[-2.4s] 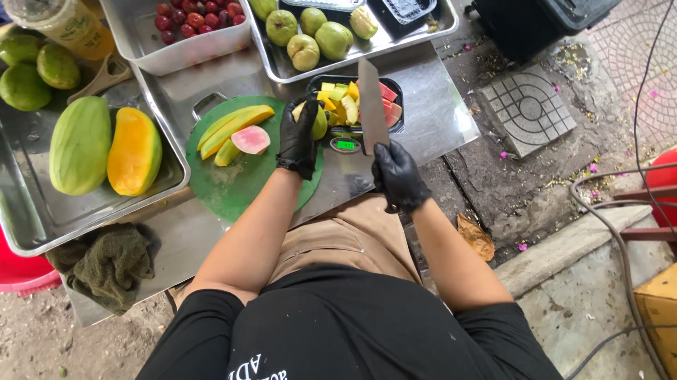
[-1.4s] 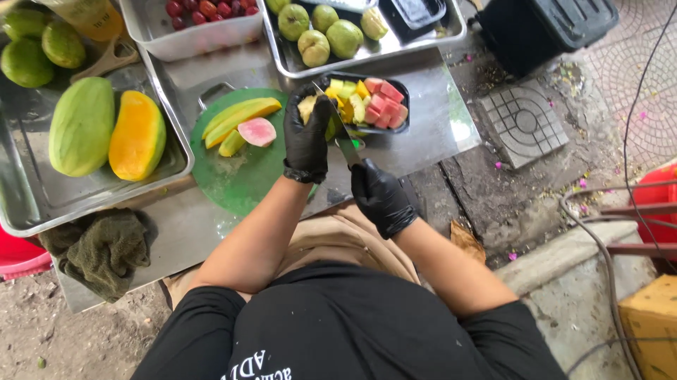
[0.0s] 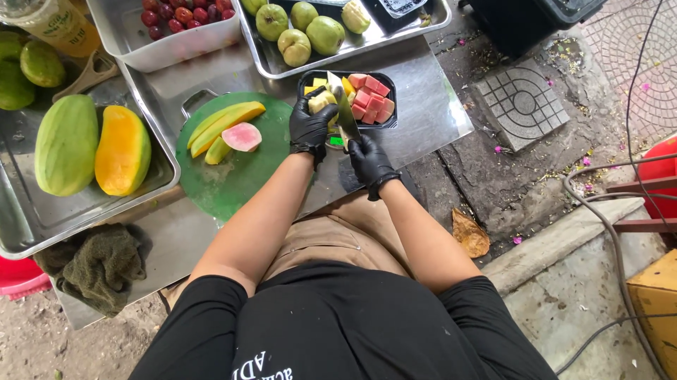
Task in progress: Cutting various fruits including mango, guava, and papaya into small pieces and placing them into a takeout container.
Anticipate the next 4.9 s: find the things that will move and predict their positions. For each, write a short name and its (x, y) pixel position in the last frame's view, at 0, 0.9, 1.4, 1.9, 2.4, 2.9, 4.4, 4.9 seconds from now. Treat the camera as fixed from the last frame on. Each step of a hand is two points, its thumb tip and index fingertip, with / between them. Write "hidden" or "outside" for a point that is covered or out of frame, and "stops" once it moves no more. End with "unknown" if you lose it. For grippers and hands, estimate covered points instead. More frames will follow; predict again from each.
large kitchen knife: (345, 110) (370, 94) (354, 71) (387, 78) (336, 144) (329, 156) (367, 89) (387, 49)
partly cut small green fruit: (322, 103) (323, 138) (326, 132) (327, 132) (307, 134) (298, 140) (338, 107) (336, 112)
left hand: (335, 104)/(323, 88) (325, 132)/(327, 125) (329, 128)/(328, 116) (327, 124)/(326, 115) (270, 113)/(302, 106) (275, 134)/(303, 113) (328, 85)/(328, 82) (315, 86)/(327, 82)
right hand: (350, 140)/(348, 141) (359, 130)/(361, 126) (342, 109)/(346, 99) (371, 114)/(373, 107) (366, 188)/(364, 149) (364, 201)/(349, 162) (366, 139)/(383, 100) (362, 101)/(403, 58)

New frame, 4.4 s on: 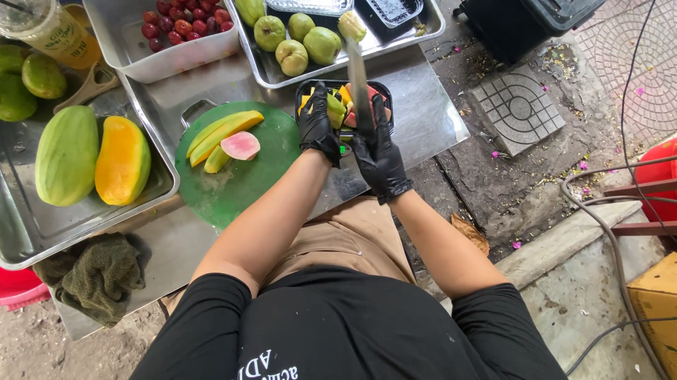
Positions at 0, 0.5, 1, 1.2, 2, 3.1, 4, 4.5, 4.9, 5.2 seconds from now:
large kitchen knife: (360, 90) (378, 51) (388, 42) (363, 37) (323, 104) (302, 139) (370, 58) (361, 38) (348, 57) (334, 61)
partly cut small green fruit: (332, 109) (330, 113) (302, 118) (299, 119) (301, 117) (293, 118) (309, 141) (317, 151) stops
pale green fruit slice: hidden (373, 87) (359, 81) (357, 88) (350, 92) (350, 92) (350, 92) (350, 92) (350, 92) hidden
left hand: (321, 87)/(321, 84) (308, 88)/(321, 85) (288, 101)/(301, 93) (287, 104)/(296, 97) (281, 106)/(295, 96) (278, 117)/(281, 108) (299, 123)/(314, 123) (309, 133)/(318, 131) (318, 134)/(321, 130) (326, 135)/(318, 110)
right hand: (360, 138)/(375, 100) (355, 102)/(395, 59) (362, 83)/(404, 53) (372, 84)/(396, 42) (347, 151)/(345, 107) (316, 164)/(319, 124) (342, 101)/(350, 85) (362, 80)/(382, 54) (349, 107)/(371, 65) (340, 106)/(360, 61)

